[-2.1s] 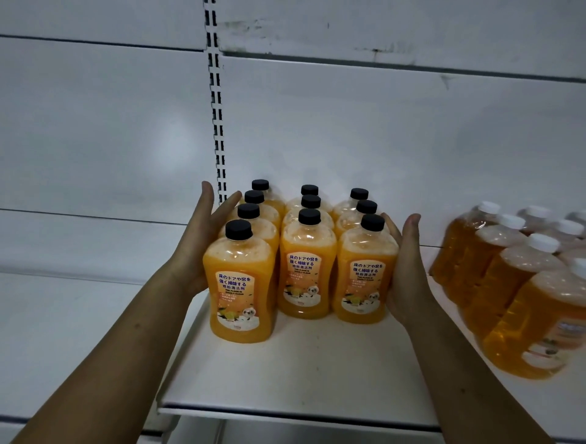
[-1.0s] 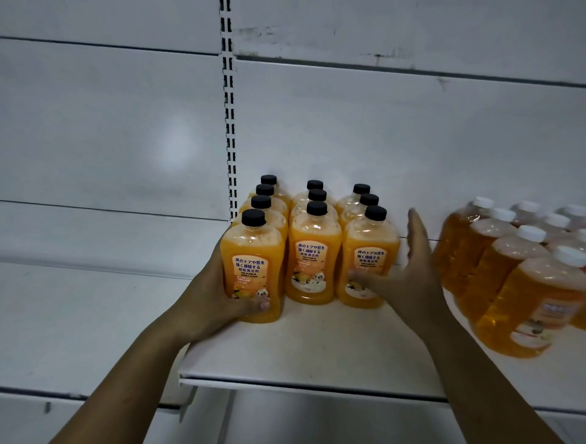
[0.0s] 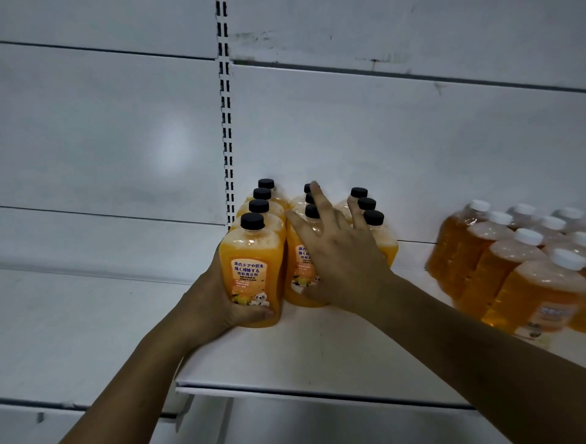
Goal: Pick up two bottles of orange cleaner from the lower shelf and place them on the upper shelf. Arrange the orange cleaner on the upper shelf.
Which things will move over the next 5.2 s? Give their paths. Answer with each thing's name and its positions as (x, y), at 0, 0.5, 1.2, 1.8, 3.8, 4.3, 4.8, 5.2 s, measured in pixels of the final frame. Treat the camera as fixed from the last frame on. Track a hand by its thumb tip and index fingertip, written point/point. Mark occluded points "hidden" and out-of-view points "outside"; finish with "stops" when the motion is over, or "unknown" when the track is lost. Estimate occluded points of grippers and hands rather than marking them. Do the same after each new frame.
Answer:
orange cleaner bottle with white cap: (536, 300) (536, 300) (536, 300) (536, 300) hidden (533, 307) (518, 303) (532, 305)
left hand: (275, 314)/(254, 246) (277, 312)/(251, 242) (264, 373)/(237, 297) outside unknown
right hand: (301, 295)/(294, 207) (293, 288)/(293, 202) (339, 378)/(357, 304) outside unknown

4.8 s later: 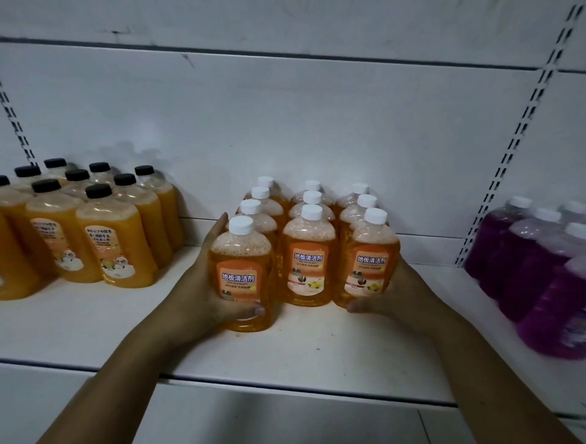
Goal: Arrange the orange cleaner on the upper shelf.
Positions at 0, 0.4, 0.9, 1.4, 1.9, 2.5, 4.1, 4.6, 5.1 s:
orange cleaner bottle with white cap: (368, 262) (368, 263) (375, 250) (375, 250) (375, 250) (370, 260) stops
left hand: (268, 308)/(236, 221) (268, 313)/(230, 217) (266, 310)/(229, 219) (266, 312)/(229, 220) (212, 190)/(224, 191) (229, 207)/(252, 223) unknown
right hand: (346, 309)/(356, 247) (350, 281)/(388, 218) (306, 297)/(290, 228) (301, 290)/(280, 214) (403, 191)/(392, 184) (411, 215)/(367, 210) (409, 219)/(359, 224) unknown

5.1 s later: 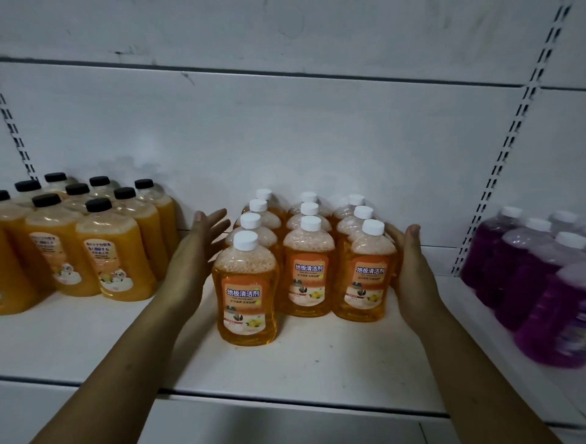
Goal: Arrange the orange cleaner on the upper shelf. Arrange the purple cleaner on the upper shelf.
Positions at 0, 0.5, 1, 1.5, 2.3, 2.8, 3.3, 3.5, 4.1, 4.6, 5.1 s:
orange cleaner bottle with white cap: (366, 273) (368, 273) (368, 273) (381, 263) (381, 263) (369, 272) stops
left hand: (209, 206)/(230, 204) (269, 320)/(227, 229) (270, 325)/(228, 231) (266, 312)/(247, 213) (235, 187)/(249, 200) (231, 197)/(257, 210) (224, 185)/(229, 179) (240, 211)/(232, 174) (340, 423)/(328, 309) outside outside
right hand: (407, 224)/(374, 221) (345, 303)/(365, 252) (347, 307)/(360, 261) (305, 302)/(291, 227) (397, 186)/(385, 194) (406, 221)/(362, 221) (410, 209)/(387, 211) (384, 231)/(398, 200) outside/(482, 341) unknown

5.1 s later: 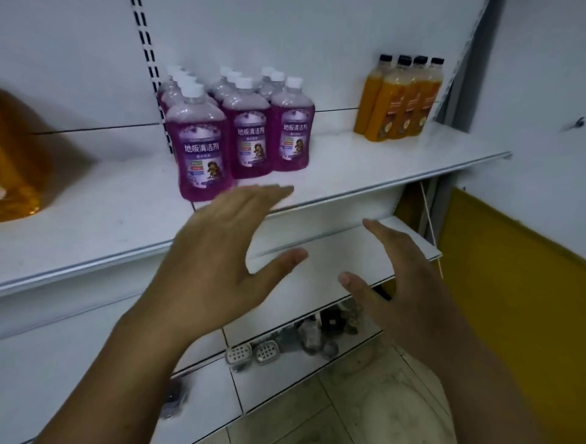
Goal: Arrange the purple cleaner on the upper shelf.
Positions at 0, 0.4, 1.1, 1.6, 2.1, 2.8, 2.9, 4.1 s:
purple cleaner bottle: (200, 146) (200, 146) (179, 175) (182, 173) (181, 175) (187, 166) (187, 166) (195, 162)
purple cleaner bottle: (292, 126) (292, 126) (296, 125) (293, 129) (293, 127) (290, 131) (290, 132) (303, 109)
left hand: (302, 247)/(288, 184) (258, 129)/(236, 75) (154, 63)/(168, 83) (172, 83)/(196, 91) (143, 73)/(167, 86) (222, 180)/(178, 96) stops
right hand: (344, 272)/(365, 215) (303, 148)/(315, 104) (317, 70)/(284, 81) (315, 81)/(276, 88) (314, 78)/(283, 85) (285, 161)/(276, 127) (286, 162)/(277, 127) (251, 160)/(224, 94)

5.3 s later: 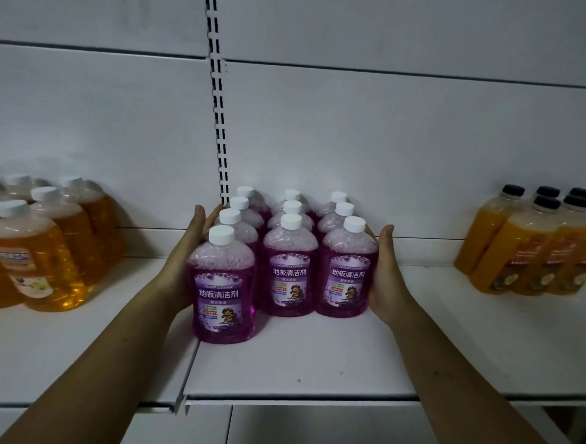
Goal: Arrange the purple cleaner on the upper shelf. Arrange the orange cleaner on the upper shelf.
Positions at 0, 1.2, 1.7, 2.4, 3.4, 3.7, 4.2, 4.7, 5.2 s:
left hand: (206, 212)/(240, 212) (187, 210)/(219, 201) (235, 323)/(223, 231) (236, 292)/(227, 229) (221, 282)/(219, 217) (228, 337)/(221, 234) (231, 336)/(217, 230) (195, 350)/(175, 268) outside/(239, 363)
right hand: (383, 226)/(345, 220) (357, 239)/(355, 221) (329, 298)/(338, 242) (333, 307)/(341, 247) (333, 315)/(339, 251) (334, 322)/(337, 259) (334, 323)/(337, 261) (332, 322)/(378, 258) outside/(442, 373)

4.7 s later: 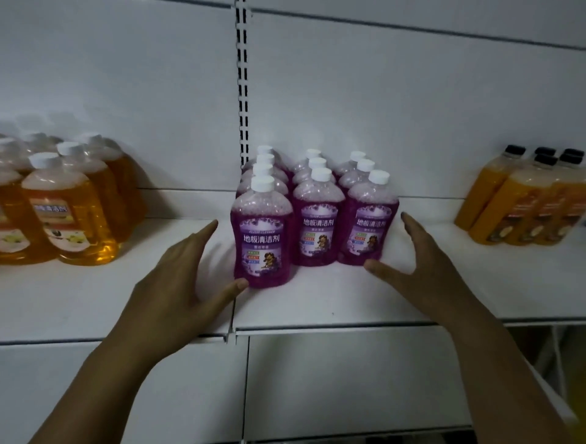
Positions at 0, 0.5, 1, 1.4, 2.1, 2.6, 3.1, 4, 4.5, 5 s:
left hand: (247, 285)/(215, 217) (325, 371)/(300, 286) outside outside outside/(559, 136) (553, 200)/(512, 150) (539, 213)/(500, 160) (541, 219)/(491, 176) (545, 215)/(489, 176) (548, 201)/(492, 164)
right hand: (363, 262)/(398, 208) (448, 389)/(469, 289) outside outside outside (569, 201)/outside (549, 223)/(562, 179) (546, 229)/(550, 187) (553, 226)/(550, 186) (574, 212)/(555, 182)

